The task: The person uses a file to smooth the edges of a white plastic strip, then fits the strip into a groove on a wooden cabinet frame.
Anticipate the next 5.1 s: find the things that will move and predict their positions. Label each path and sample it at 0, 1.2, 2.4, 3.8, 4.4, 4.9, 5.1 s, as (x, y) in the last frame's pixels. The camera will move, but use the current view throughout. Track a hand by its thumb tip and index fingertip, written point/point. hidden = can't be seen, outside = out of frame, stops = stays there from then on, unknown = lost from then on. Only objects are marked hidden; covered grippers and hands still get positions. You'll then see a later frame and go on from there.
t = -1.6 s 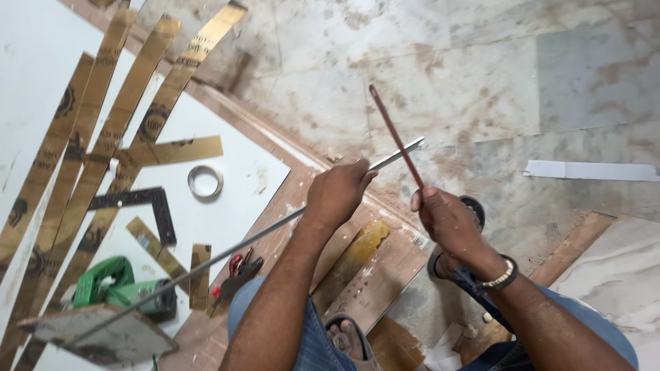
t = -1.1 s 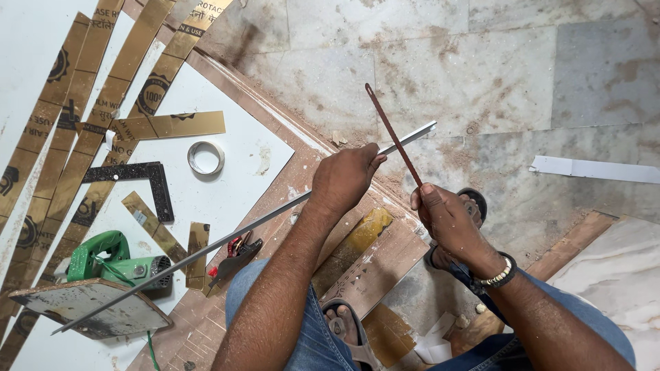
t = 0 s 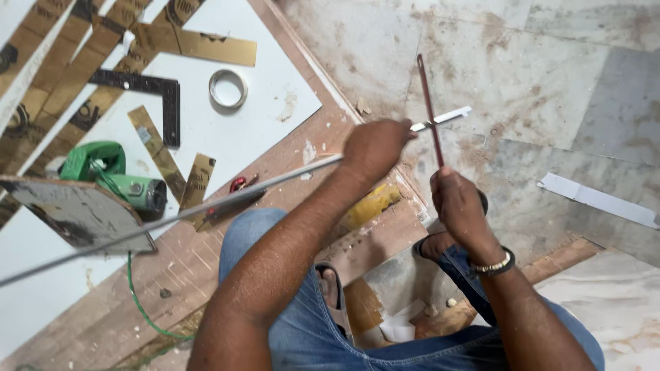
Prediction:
red hacksaw blade: (432, 122) (430, 119) (437, 114) (429, 129) (457, 110) (452, 101) (430, 126)
long white plastic strip: (237, 195) (258, 203) (261, 176) (262, 203) (271, 187) (268, 186) (260, 195)
left hand: (417, 145)/(416, 146) (419, 140)/(410, 143) (416, 149)/(409, 151) (419, 153)/(414, 159) (424, 151)/(417, 153) (418, 149)/(415, 150) (409, 128)/(395, 134)

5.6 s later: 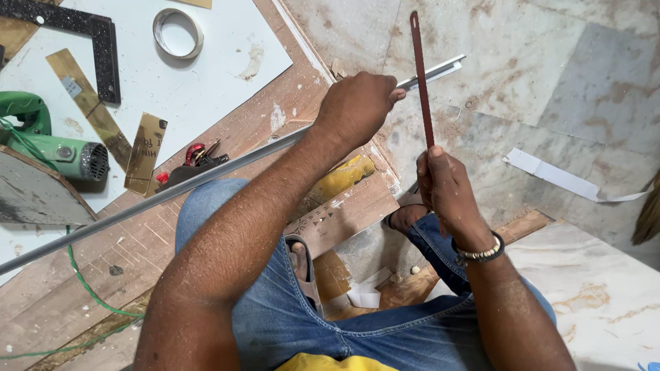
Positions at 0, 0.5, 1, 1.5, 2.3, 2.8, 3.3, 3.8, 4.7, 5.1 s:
red hacksaw blade: (424, 91) (495, 80) (552, 94) (537, 101) (546, 101) (585, 103) (505, 127) outside outside outside
long white plastic strip: (232, 165) (239, 153) (285, 155) (316, 156) (321, 158) (327, 160) (297, 125) outside outside outside
short white strip piece: hidden hidden hidden hidden hidden hidden (486, 168) outside hidden hidden
left hand: (405, 94)/(386, 102) (408, 94)/(399, 93) (444, 130)/(416, 142) (450, 130)/(421, 144) (454, 139)/(425, 146) (463, 130)/(437, 149) (489, 213)/(454, 198) outside outside outside
right hand: (437, 147)/(421, 175) (489, 148)/(457, 164) (530, 111)/(508, 105) (539, 107)/(494, 104) (521, 110)/(496, 107) (525, 113)/(505, 107) (514, 146)/(486, 152) outside outside outside

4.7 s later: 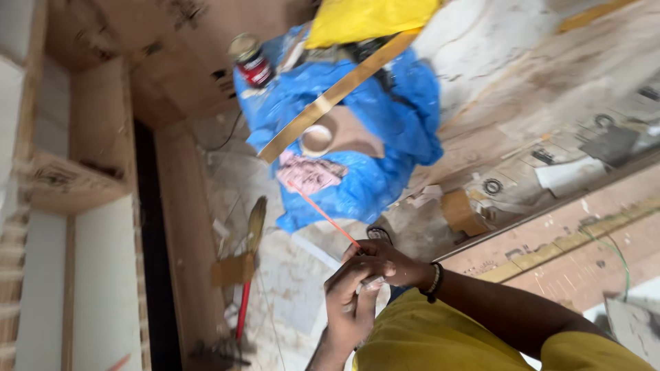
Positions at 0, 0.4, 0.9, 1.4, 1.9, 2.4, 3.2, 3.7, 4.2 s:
red hacksaw blade: (328, 218) (546, 236) outside outside (656, 354) outside (274, 113) hidden hidden
long white plastic strip: (371, 285) outside outside outside hidden hidden hidden hidden hidden
short white strip piece: hidden hidden hidden hidden hidden hidden (301, 161) (262, 233) (225, 293)
left hand: (376, 274)/(382, 269) (463, 224)/(468, 218) (513, 170)/(519, 156) outside unknown
right hand: (357, 270)/(347, 262) (565, 282)/(582, 274) outside outside (611, 351)/(607, 351) outside (331, 111)/(320, 115) unknown

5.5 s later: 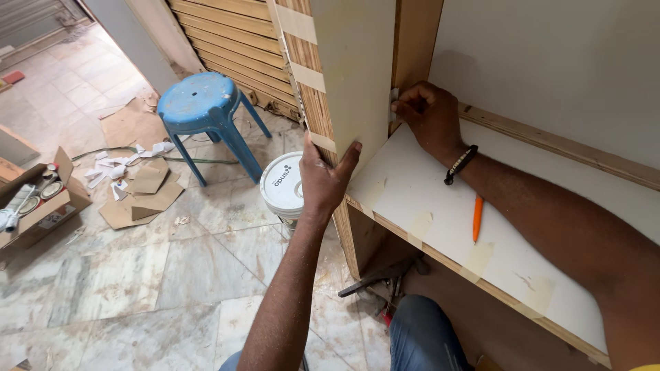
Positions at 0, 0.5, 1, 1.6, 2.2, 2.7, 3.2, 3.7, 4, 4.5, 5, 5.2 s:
short white strip piece: (394, 103) (392, 105) (391, 114) (379, 128) (387, 23) hidden hidden hidden (368, 26) (364, 22) (366, 22) (360, 23)
left hand: (357, 146)/(331, 132) (359, 142)/(335, 130) (358, 147)/(338, 129) (355, 147)/(334, 131) (349, 156)/(331, 145) (348, 155)/(330, 144) (345, 154)/(326, 142) (345, 153)/(324, 140) (338, 149)/(319, 138) stops
right hand: (395, 106)/(402, 106) (395, 106)/(400, 107) (396, 108)/(397, 109) (383, 124)/(388, 121) (395, 19)/(396, 20) (383, 16)/(390, 1) (394, 31)/(392, 30) (384, 22)/(387, 16) (380, 15)/(385, 16) (371, 12)/(378, 8) (375, 14)/(379, 29) (370, 13)/(371, 25)

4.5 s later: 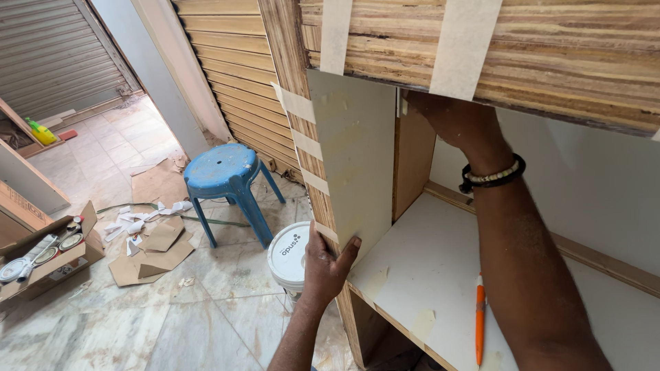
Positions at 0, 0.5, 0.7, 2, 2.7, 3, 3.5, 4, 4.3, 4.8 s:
short white strip piece: (400, 103) (402, 104) (396, 105) (391, 90) (390, 83) (395, 64) (385, 76) (376, 88) (371, 95) (396, 102)
left hand: (356, 240)/(337, 222) (357, 241)/(337, 222) (352, 241)/(333, 224) (386, 149)/(391, 106) (386, 151)/(390, 103) (384, 132)/(390, 91) (388, 181)/(393, 133) (334, 216)/(302, 193) (326, 213)/(293, 187) (323, 216)/(292, 190)
right hand: (409, 94)/(419, 88) (413, 98)/(417, 112) (409, 96)/(409, 107) (397, 72)/(400, 71) (393, 77)/(401, 61) (414, 54)/(412, 59) (411, 31)/(408, 39) (383, 41)/(381, 52) (408, 39)/(406, 53) (407, 94)/(406, 102)

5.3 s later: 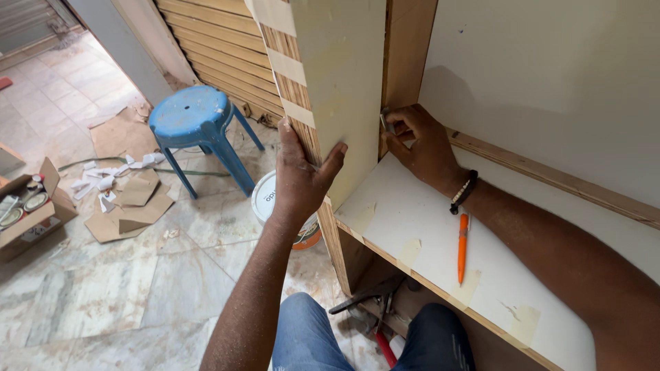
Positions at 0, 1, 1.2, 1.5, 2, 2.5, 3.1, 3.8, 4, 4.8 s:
short white strip piece: (386, 124) (389, 129) (390, 129) (389, 124) (390, 123) (388, 127) (388, 120) (387, 127) (384, 134) outside
left hand: (340, 147)/(307, 120) (343, 152)/(306, 126) (345, 155)/(306, 125) (343, 156)/(299, 124) (341, 152)/(294, 120) (345, 149)/(296, 114) (339, 149)/(290, 120) (341, 153)/(294, 120) (340, 155)/(293, 120) (345, 195)/(293, 172)
right hand: (386, 136)/(389, 119) (391, 129)/(398, 119) (392, 131)/(396, 128) (391, 125)/(398, 124) (393, 123)/(395, 117) (393, 123)/(395, 125) (390, 122)/(396, 123) (385, 132)/(393, 130) (384, 136)/(392, 135) (275, 69)/outside

